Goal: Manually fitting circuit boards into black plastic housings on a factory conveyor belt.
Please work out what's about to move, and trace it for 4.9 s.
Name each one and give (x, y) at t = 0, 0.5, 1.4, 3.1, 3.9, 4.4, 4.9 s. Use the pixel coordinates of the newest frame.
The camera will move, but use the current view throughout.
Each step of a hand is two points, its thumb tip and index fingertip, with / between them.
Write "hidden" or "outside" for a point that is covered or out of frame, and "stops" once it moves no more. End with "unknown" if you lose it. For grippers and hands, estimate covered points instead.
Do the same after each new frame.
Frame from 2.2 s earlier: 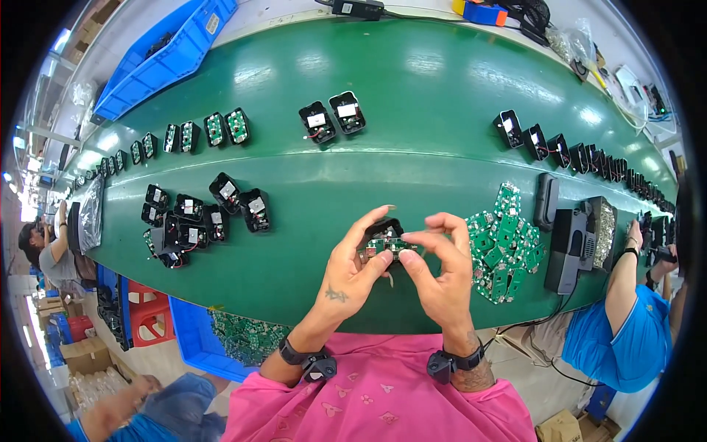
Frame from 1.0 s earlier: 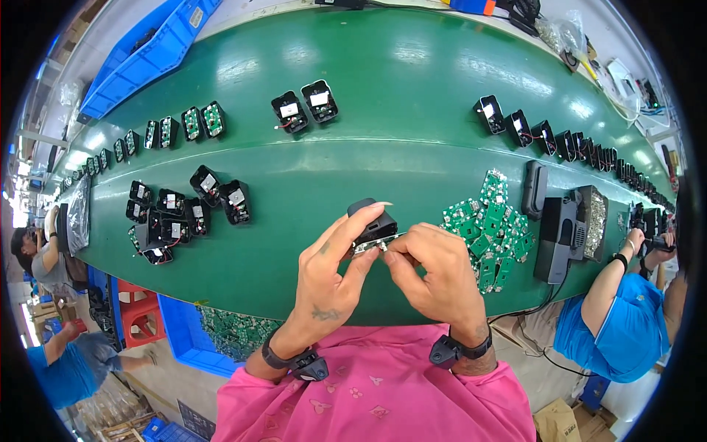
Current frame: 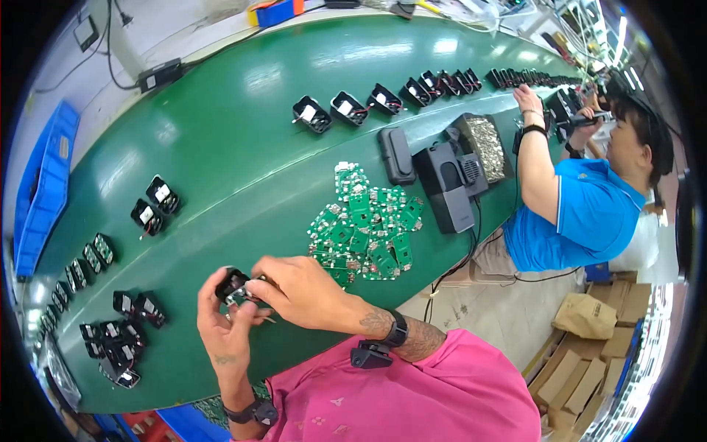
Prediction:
black plastic housing: (232, 285) (234, 288) (234, 283) (143, 268) (122, 251) (112, 242) (112, 242)
green circuit board: (243, 293) (249, 282) (243, 288) (145, 265) (122, 250) (111, 241) (111, 241)
black plastic housing: (147, 217) (147, 217) (147, 217) (147, 217) (138, 224) (263, 314) (273, 309)
black plastic housing: (164, 196) (164, 196) (164, 196) (164, 196) (231, 152) (225, 156) (225, 156)
left hand: (246, 304)/(219, 270) (256, 300)/(225, 267) (249, 296)/(230, 261) (152, 284)/(129, 237) (153, 238)/(134, 204) (276, 340)/(263, 292) (294, 337)/(282, 298)
right hand: (252, 283)/(263, 275) (255, 287)/(259, 290) (257, 286)/(277, 291) (159, 259)/(151, 233) (250, 174)/(222, 138) (267, 333)/(268, 321) (290, 316)/(291, 311)

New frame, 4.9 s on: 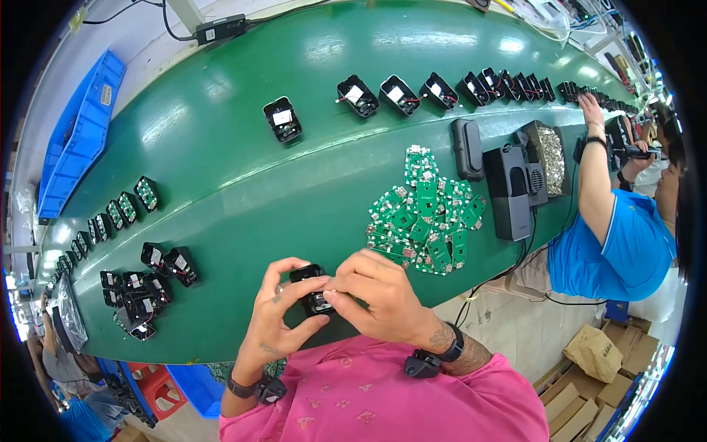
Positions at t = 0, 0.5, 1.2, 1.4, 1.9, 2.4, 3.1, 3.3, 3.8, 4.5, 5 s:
black plastic housing: (313, 290) (329, 270) (313, 254) (315, 252) (326, 247) (328, 246) (328, 235) (321, 232) (314, 239) (339, 240) (350, 264)
green circuit board: (419, 160) (420, 158) (332, 250) (328, 264) (339, 262) (340, 257) (322, 247) (321, 247) (321, 256) (339, 250) (377, 264)
left hand: (326, 321)/(323, 279) (323, 279)/(336, 285) (328, 258)/(332, 252) (329, 261)/(330, 252) (339, 267)/(341, 254) (347, 270)/(327, 219) (337, 251)/(314, 215) (325, 254)/(296, 216) (325, 263)/(317, 231) (339, 268)/(323, 219) (365, 288)/(355, 227)
right hand: (329, 300)/(332, 295) (421, 166)/(427, 145) (349, 248)/(334, 222) (345, 261)/(333, 243) (357, 255)/(352, 244) (360, 255)/(355, 244) (351, 250)/(350, 244) (342, 258)/(343, 252) (340, 261)/(344, 262) (358, 243)/(362, 234) (384, 221)/(397, 243)

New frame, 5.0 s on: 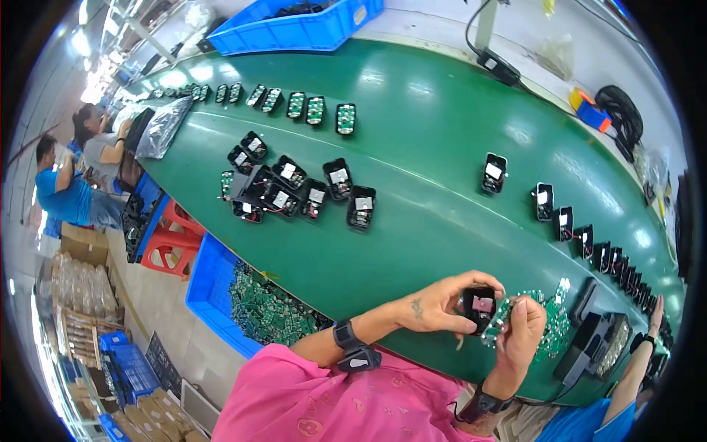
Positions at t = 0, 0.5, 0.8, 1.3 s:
black plastic housing: (478, 308) (471, 283) (483, 294) (491, 284)
green circuit board: (496, 323) (490, 294) (484, 310) (484, 304)
left hand: (476, 332)/(500, 287) (471, 299)/(483, 263) (478, 309)/(495, 276) (470, 294)/(497, 257)
right hand: (519, 299)/(510, 320) (497, 298)/(493, 306) (496, 302)/(491, 316) (493, 300)/(492, 314)

